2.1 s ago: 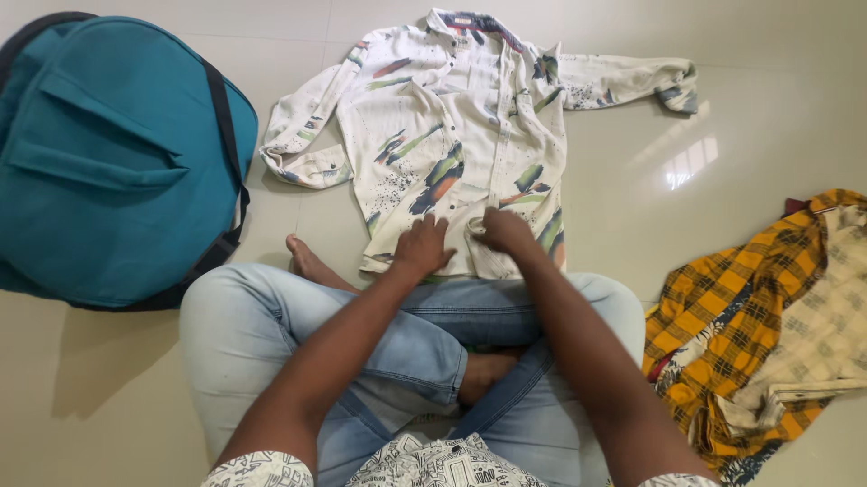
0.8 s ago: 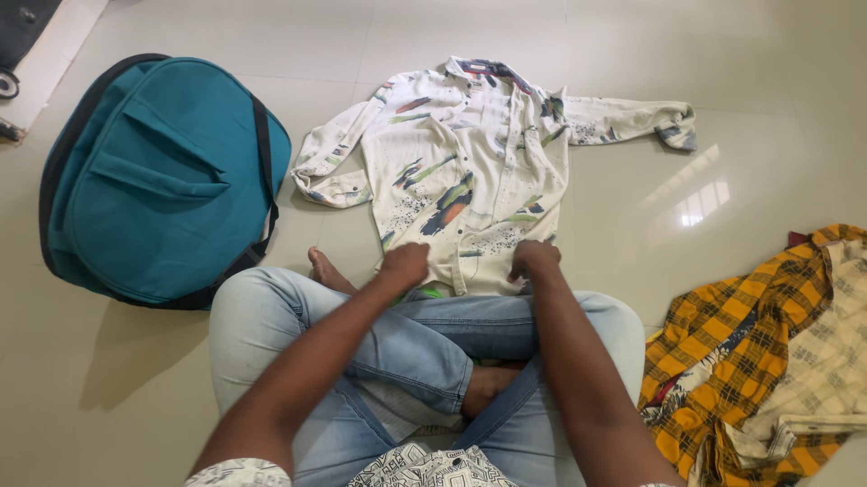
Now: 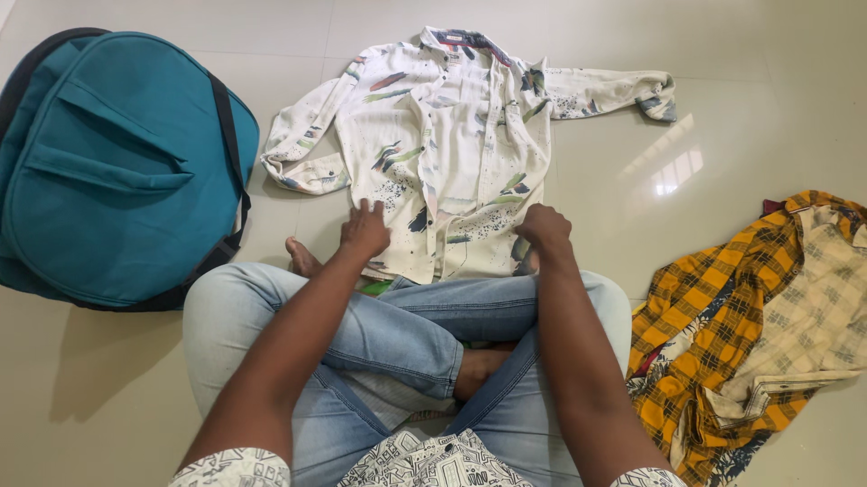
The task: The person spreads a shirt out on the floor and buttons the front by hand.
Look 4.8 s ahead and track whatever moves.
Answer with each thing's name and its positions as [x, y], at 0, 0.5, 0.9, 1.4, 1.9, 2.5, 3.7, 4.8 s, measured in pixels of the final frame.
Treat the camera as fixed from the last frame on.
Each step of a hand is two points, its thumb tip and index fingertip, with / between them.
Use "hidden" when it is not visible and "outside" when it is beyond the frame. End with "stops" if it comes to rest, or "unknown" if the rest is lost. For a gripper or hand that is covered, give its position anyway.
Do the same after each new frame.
white shirt with brushstroke print: [447, 149] [445, 148] [446, 150] [443, 153] [438, 150] [442, 152] [439, 152] [486, 164]
left hand: [389, 229]/[381, 211] [361, 233]/[355, 226] [421, 232]/[407, 222] [430, 253]/[422, 240] [431, 255]/[422, 241] [428, 241]/[421, 235] [398, 238]/[388, 211] [492, 92]/[484, 86]
right hand: [513, 235]/[527, 224] [515, 210]/[518, 211] [474, 202]/[490, 190] [474, 192]/[485, 194] [489, 183]/[493, 187] [440, 227]/[453, 221] [492, 262]/[501, 245] [458, 278]/[462, 272]

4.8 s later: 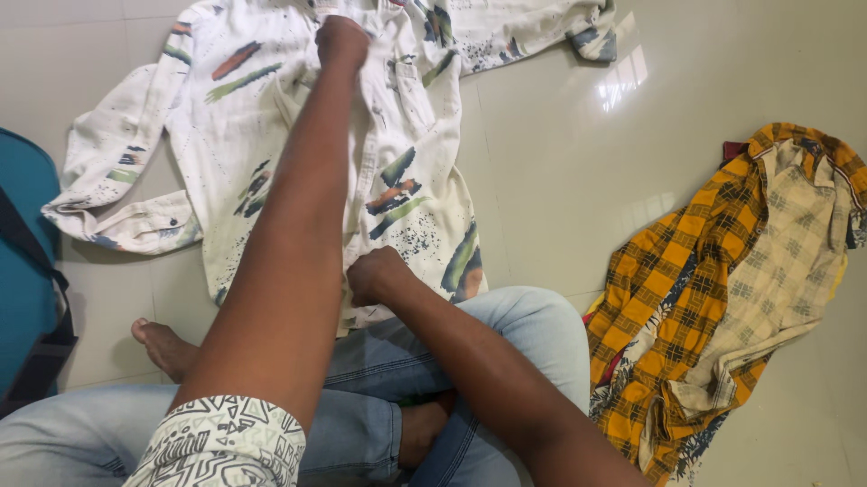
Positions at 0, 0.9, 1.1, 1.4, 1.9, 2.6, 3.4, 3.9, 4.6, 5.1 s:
white shirt with brushstroke print: [368, 142] [320, 150] [324, 151] [319, 153] [304, 142] [308, 140] [293, 164] [291, 160] [296, 155] [297, 152]
right hand: [360, 301]/[365, 290] [358, 302]/[365, 295] [356, 298]/[364, 290] [361, 264]/[381, 253] [439, 223]/[464, 209] [462, 229]/[486, 208] [352, 253]/[367, 251] [338, 253]/[339, 249] [333, 256]/[333, 263] [346, 257]/[351, 237]

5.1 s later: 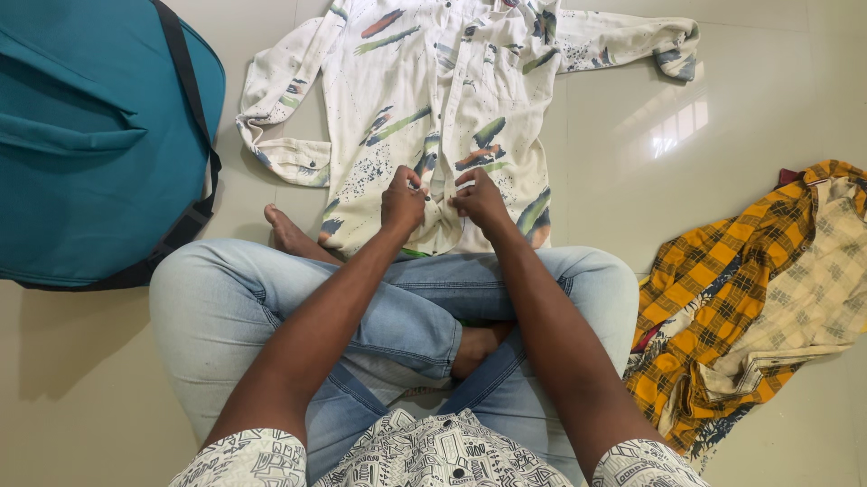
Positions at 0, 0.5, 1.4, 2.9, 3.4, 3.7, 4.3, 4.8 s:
left hand: [425, 191]/[418, 189] [438, 203]/[429, 198] [435, 201]/[432, 197] [436, 199]/[432, 196] [437, 199]/[434, 197] [437, 195]/[435, 197] [437, 195]/[432, 198] [435, 195]/[428, 192]
right hand: [451, 202]/[457, 188] [450, 200]/[450, 194] [443, 201]/[445, 201] [444, 199]/[443, 197] [443, 198]/[442, 198] [444, 198]/[444, 199] [441, 200]/[445, 202] [442, 205]/[440, 196]

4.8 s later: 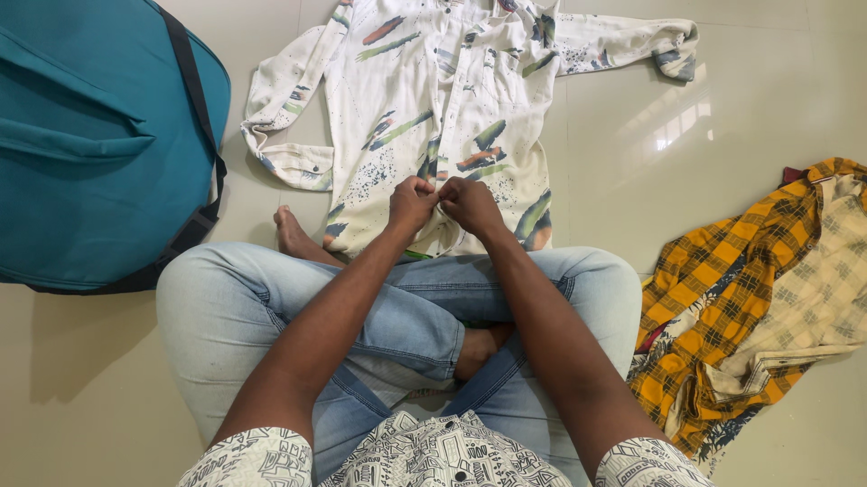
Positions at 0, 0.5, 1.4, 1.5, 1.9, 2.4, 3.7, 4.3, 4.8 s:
left hand: [437, 195]/[430, 192] [435, 197]/[429, 192] [386, 208]/[384, 193] [388, 203]/[385, 191] [404, 211]/[410, 200] [407, 202]/[406, 203] [426, 226]/[420, 205] [428, 229]/[434, 228] [435, 251]/[437, 246]
right hand: [444, 204]/[442, 196] [442, 204]/[443, 197] [549, 193]/[558, 188] [552, 183]/[567, 171] [453, 225]/[462, 228] [454, 206]/[461, 208] [478, 212]/[486, 203] [466, 219]/[472, 220] [474, 215]/[480, 214]

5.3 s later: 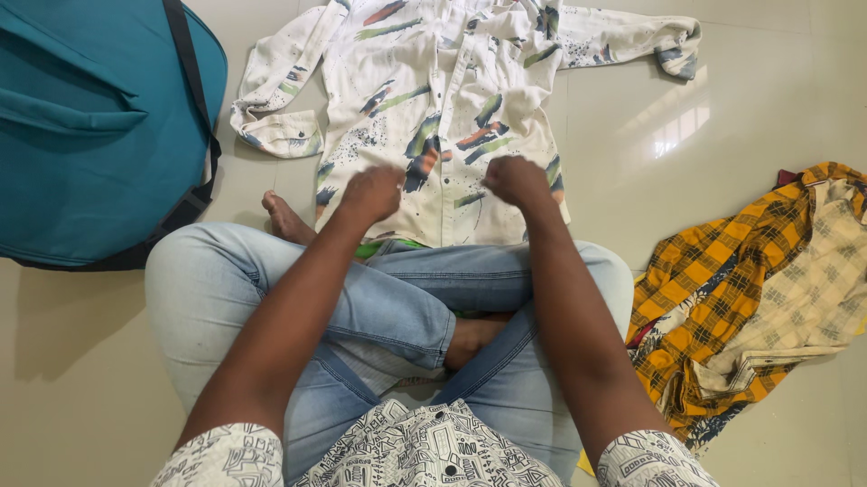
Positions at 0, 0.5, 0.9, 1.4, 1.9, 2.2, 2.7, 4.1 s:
left hand: [400, 198]/[403, 183] [404, 215]/[395, 164] [414, 203]/[396, 143] [421, 191]/[403, 153] [438, 173]/[441, 171] [442, 174]/[443, 174] [450, 168]/[448, 166] [447, 161]/[439, 155]
right hand: [482, 187]/[491, 180] [486, 221]/[513, 164] [485, 181]/[507, 140] [484, 169]/[503, 163] [452, 181]/[463, 178] [459, 178]/[466, 179] [465, 173]/[457, 167] [453, 164]/[453, 168]

